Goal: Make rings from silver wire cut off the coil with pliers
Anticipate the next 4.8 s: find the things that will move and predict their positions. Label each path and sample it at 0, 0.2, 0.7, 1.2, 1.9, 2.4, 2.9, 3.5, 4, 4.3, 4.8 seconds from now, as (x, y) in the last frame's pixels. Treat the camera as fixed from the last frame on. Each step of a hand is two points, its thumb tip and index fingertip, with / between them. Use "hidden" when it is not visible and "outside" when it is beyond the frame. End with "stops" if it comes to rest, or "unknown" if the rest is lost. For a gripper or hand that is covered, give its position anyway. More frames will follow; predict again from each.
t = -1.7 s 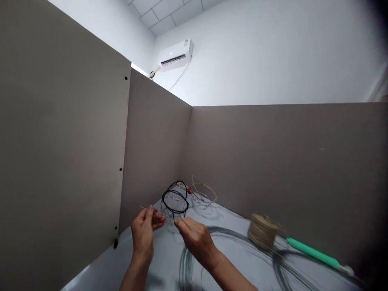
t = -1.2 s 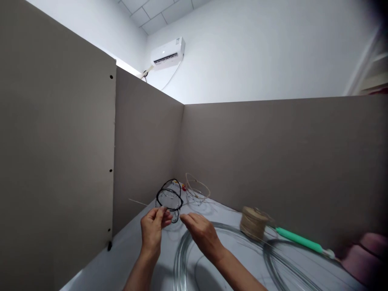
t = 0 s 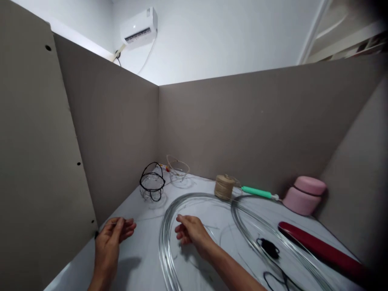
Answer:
silver wire ring: (195, 245) (195, 245) (195, 245) (195, 245) (197, 246) (198, 269) (167, 255) (159, 255) (160, 256) (154, 252) (122, 247)
thin straight piece of silver wire: (155, 218) (153, 229) (166, 240) (165, 247) (153, 258) (144, 266) hidden hidden hidden hidden hidden
left hand: (124, 218)/(126, 220) (128, 250)/(130, 248) (151, 255)/(154, 274) (165, 258)/(162, 273) (162, 248)/(161, 260) (159, 253)/(155, 257) (156, 254)/(153, 255) (145, 256)/(153, 253) (131, 266)/(139, 259) (126, 248)/(129, 244) (101, 235)/(106, 233)
right hand: (180, 214)/(178, 223) (178, 208)/(175, 213) (187, 208)/(185, 212) (178, 217)/(178, 221) (200, 231)/(198, 232) (209, 244)/(210, 246) (189, 245)/(186, 242) (184, 244)/(181, 243) (183, 246)/(181, 245) (177, 247)/(175, 245) (155, 233)/(157, 233)

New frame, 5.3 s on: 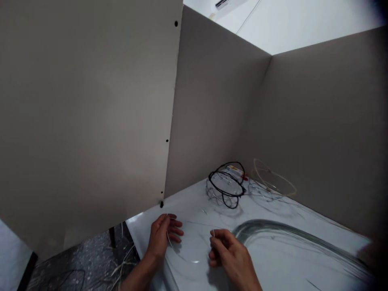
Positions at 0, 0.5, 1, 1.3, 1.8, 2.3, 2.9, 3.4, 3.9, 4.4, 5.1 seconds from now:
silver wire ring: (191, 238) (184, 239) (186, 236) (188, 237) (194, 232) stops
left hand: (170, 213)/(176, 217) (167, 214)/(172, 225) (169, 215)/(175, 227) (171, 217)/(169, 229) (171, 217)/(174, 218) (173, 219)/(170, 214) (173, 218)/(172, 215) (171, 221)/(173, 218) (174, 218)/(174, 217) (174, 216)/(172, 215) (175, 214)/(176, 216)
right hand: (210, 235)/(210, 234) (204, 231)/(205, 230) (208, 229)/(208, 231) (210, 230)/(209, 234) (213, 231)/(213, 232) stops

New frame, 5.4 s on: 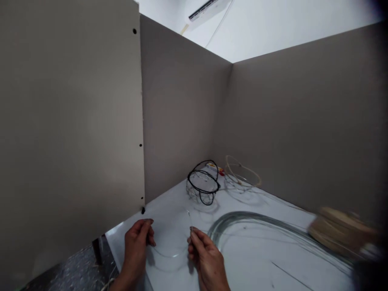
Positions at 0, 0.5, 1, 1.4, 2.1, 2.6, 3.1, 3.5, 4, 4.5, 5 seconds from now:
silver wire ring: (170, 233) (174, 238) (173, 239) (175, 227) (177, 229) (185, 227) (179, 226) (180, 226) (184, 231) (186, 229) (181, 227)
thin straight piece of silver wire: hidden hidden (174, 230) hidden hidden (191, 227) (207, 236) (209, 235) (217, 234) (221, 234) (221, 236)
left hand: (152, 219)/(155, 223) (154, 224)/(156, 225) (155, 226)/(156, 226) (157, 214)/(159, 217) (159, 215)/(161, 217) (164, 216)/(165, 218) (160, 214)/(160, 216) (161, 214)/(161, 216) (167, 218)/(166, 221) (167, 215)/(166, 217) (163, 215)/(162, 216)
right hand: (191, 232)/(191, 230) (195, 234)/(197, 230) (196, 232)/(198, 231) (196, 231)/(198, 227) (200, 232)/(202, 226) (219, 231)/(217, 226) (219, 230)/(228, 234) (218, 230)/(226, 234) (223, 232)/(232, 237) (238, 233)/(241, 236) (235, 233)/(245, 238)

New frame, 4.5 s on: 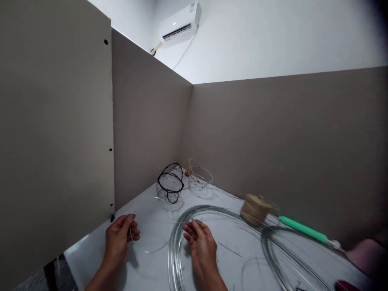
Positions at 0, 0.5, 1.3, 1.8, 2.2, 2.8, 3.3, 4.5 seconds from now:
silver wire ring: (152, 225) (148, 224) (153, 227) (159, 228) (168, 235) (165, 224) (166, 227) (165, 223)
thin straight piece of silver wire: (181, 224) (181, 225) (156, 221) (162, 224) (167, 228) (169, 224) (176, 229) (237, 206)
left hand: (135, 215)/(134, 217) (131, 215)/(130, 217) (136, 212)/(137, 217) (141, 211)/(142, 217) (150, 223)/(152, 228) (146, 212)/(149, 213) (150, 216)/(151, 222) (146, 215)/(148, 218)
right hand: (193, 220)/(195, 223) (191, 221)/(197, 224) (182, 217)/(196, 215) (181, 220)/(199, 217) (185, 223)/(205, 214) (182, 223)/(200, 215) (184, 225)/(196, 217) (184, 225)/(184, 220)

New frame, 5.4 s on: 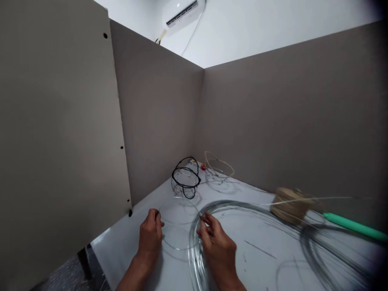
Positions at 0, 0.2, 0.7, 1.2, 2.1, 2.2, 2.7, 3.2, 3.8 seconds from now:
silver wire ring: (180, 224) (182, 224) (179, 229) (181, 214) (181, 205) (181, 205) (179, 213) (180, 210) (177, 214)
thin straight piece of silver wire: (282, 202) (280, 200) (269, 201) (252, 187) (248, 183) (251, 183) (279, 193) (264, 197) (263, 202)
left hand: (159, 215)/(161, 218) (161, 216)/(162, 220) (159, 219)/(159, 224) (161, 207)/(166, 208) (160, 199)/(166, 199) (161, 198)/(166, 199) (160, 204)/(160, 209) (162, 208)/(160, 213) (158, 213)/(157, 219)
right hand: (203, 222)/(203, 214) (206, 222)/(205, 213) (203, 223)/(201, 213) (204, 213)/(201, 211) (200, 204)/(200, 201) (201, 204)/(200, 201) (200, 211)/(201, 206) (201, 215)/(200, 213) (199, 217)/(202, 211)

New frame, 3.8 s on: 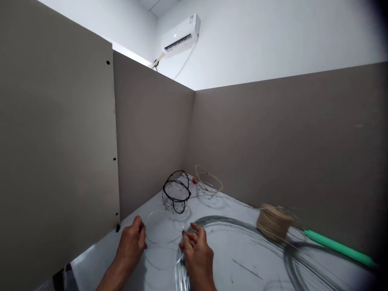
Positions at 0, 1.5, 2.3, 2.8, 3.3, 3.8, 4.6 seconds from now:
silver wire ring: (164, 228) (166, 238) (170, 232) (172, 227) (170, 229) (171, 235) (171, 235)
thin straight piece of silver wire: (242, 217) (242, 217) (283, 231) (275, 234) (262, 212) (261, 206) (275, 216)
left hand: (144, 227)/(143, 233) (147, 232)/(146, 235) (148, 221)/(147, 225) (150, 218)/(150, 222) (149, 218)/(149, 223) (150, 223)/(148, 231) (151, 223)/(149, 233)
right hand: (184, 232)/(188, 225) (186, 233)/(190, 231) (192, 231)/(196, 226) (195, 228)/(202, 224) (193, 227)/(196, 222) (195, 228)/(199, 217) (193, 228)/(199, 220)

